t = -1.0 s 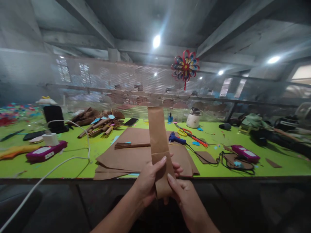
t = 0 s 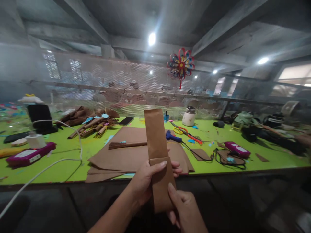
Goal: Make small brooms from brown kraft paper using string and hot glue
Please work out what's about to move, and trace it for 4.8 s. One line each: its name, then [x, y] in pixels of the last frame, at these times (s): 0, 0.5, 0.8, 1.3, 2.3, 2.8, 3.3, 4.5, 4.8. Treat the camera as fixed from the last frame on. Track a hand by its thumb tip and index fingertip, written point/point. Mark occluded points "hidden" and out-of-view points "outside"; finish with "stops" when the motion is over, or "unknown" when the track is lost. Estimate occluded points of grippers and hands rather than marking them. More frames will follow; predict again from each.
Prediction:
brown kraft paper strip: [159, 161] [163, 157] [162, 157] [163, 158] [161, 162] [157, 164] [159, 180] [163, 193] [168, 195]
left hand: [168, 163]/[176, 164] [170, 160]/[171, 149] [169, 163]/[175, 157] [170, 165]/[174, 154] [166, 161]/[172, 157] [162, 159]/[168, 159] [160, 162]/[168, 162] [167, 170]/[174, 170] [171, 175]/[178, 177]
right hand: [169, 186]/[174, 220] [175, 197]/[171, 208] [173, 194]/[171, 211] [173, 195]/[172, 212] [170, 200]/[169, 216] [177, 199]/[174, 197] [166, 206]/[163, 217] [168, 167]/[168, 166] [170, 173]/[172, 171]

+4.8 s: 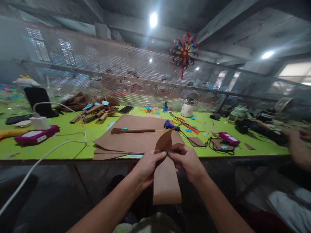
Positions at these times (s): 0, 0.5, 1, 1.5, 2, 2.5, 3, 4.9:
brown kraft paper strip: [166, 170] [168, 164] [171, 160] [171, 163] [170, 160] [174, 164] [167, 157] [163, 153]
left hand: [170, 154]/[176, 156] [171, 156]/[181, 160] [170, 154]/[181, 157] [173, 150]/[182, 154] [171, 154]/[182, 156] [170, 150]/[175, 146] [171, 153]/[175, 156] [165, 148]/[165, 152]
right hand: [169, 153]/[170, 152] [176, 134]/[173, 136] [178, 136]/[173, 133] [176, 150]/[175, 150] [172, 153]/[168, 145] unknown

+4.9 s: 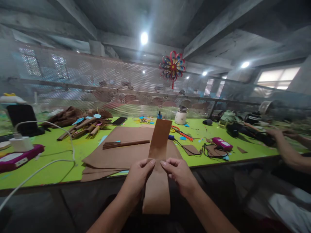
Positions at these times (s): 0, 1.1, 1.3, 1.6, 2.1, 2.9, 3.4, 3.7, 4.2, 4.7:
brown kraft paper strip: [158, 167] [155, 172] [155, 174] [157, 171] [157, 172] [150, 156] [153, 148] [153, 148] [154, 148] [154, 143]
left hand: [159, 162]/[160, 165] [157, 163]/[159, 165] [156, 163]/[159, 164] [158, 163]/[160, 166] [159, 163]/[160, 168] [154, 155]/[155, 156] [156, 141]/[155, 143] [155, 140]/[154, 143] [155, 144]/[156, 144] [155, 138]/[156, 138]
right hand: [161, 162]/[165, 170] [160, 167]/[163, 175] [160, 166]/[161, 173] [160, 166]/[163, 173] [162, 166]/[162, 171] [155, 177]/[152, 177] [157, 167]/[155, 164] [157, 173]/[159, 173] [159, 178]/[162, 176] [173, 168]/[169, 156]

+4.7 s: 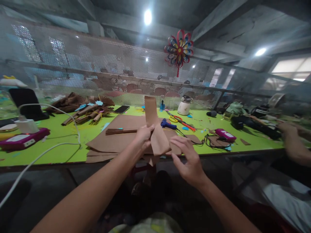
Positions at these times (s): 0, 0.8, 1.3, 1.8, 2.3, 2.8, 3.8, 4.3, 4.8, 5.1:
brown kraft paper strip: [155, 131] [161, 133] [159, 135] [158, 135] [159, 136] [158, 135] [159, 137] [160, 139] [163, 133] [163, 136]
left hand: [156, 126]/[157, 125] [158, 132]/[158, 130] [159, 152]/[162, 153] [161, 165]/[163, 156] [161, 164]/[163, 156] [157, 163]/[161, 155] unknown
right hand: [174, 155]/[170, 144] [160, 167]/[157, 152] [163, 166]/[158, 153] [169, 166]/[162, 153] [171, 165]/[165, 154] [176, 163]/[171, 151] [165, 159]/[159, 152] [170, 158]/[163, 156] [169, 123]/[167, 119] [165, 127]/[166, 116]

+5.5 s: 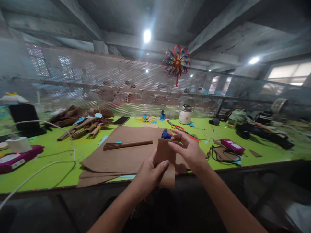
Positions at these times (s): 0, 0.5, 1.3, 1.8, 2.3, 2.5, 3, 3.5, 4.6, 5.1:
brown kraft paper strip: [166, 161] [165, 171] [160, 170] [179, 193] [186, 195] [187, 203] [186, 204] [183, 191] [152, 164] [152, 160]
left hand: [172, 162]/[169, 145] [166, 181]/[167, 172] [145, 164]/[141, 167] [162, 176]/[160, 182] [165, 186]/[162, 199] [166, 190]/[161, 202] [164, 197]/[154, 211] [152, 180]/[147, 188] [134, 150]/[147, 157] [158, 147]/[160, 141]
right hand: [169, 144]/[169, 132] [172, 151]/[174, 154] [177, 171]/[178, 170] [167, 178]/[163, 175] [167, 172]/[168, 175] [166, 176]/[168, 179] [161, 179]/[167, 179] [162, 170]/[167, 168] [172, 156]/[169, 157] [171, 138]/[168, 136]

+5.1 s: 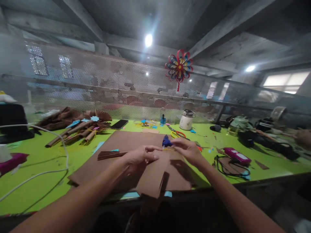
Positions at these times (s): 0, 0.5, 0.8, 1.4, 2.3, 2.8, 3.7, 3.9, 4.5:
brown kraft paper strip: [155, 173] [156, 171] [157, 169] [160, 166] [164, 168] [167, 172] [167, 174] stops
red and black utility knife: [197, 147] [192, 142] [190, 140] [203, 174] [189, 179] [190, 186] [190, 187] stops
right hand: [175, 147]/[172, 145] [190, 138]/[191, 139] [186, 139]/[187, 138] [211, 183]/[203, 172] [194, 183]/[186, 180] [196, 190]/[186, 183] [196, 193]/[187, 185] [196, 195]/[186, 187] [195, 196]/[187, 188]

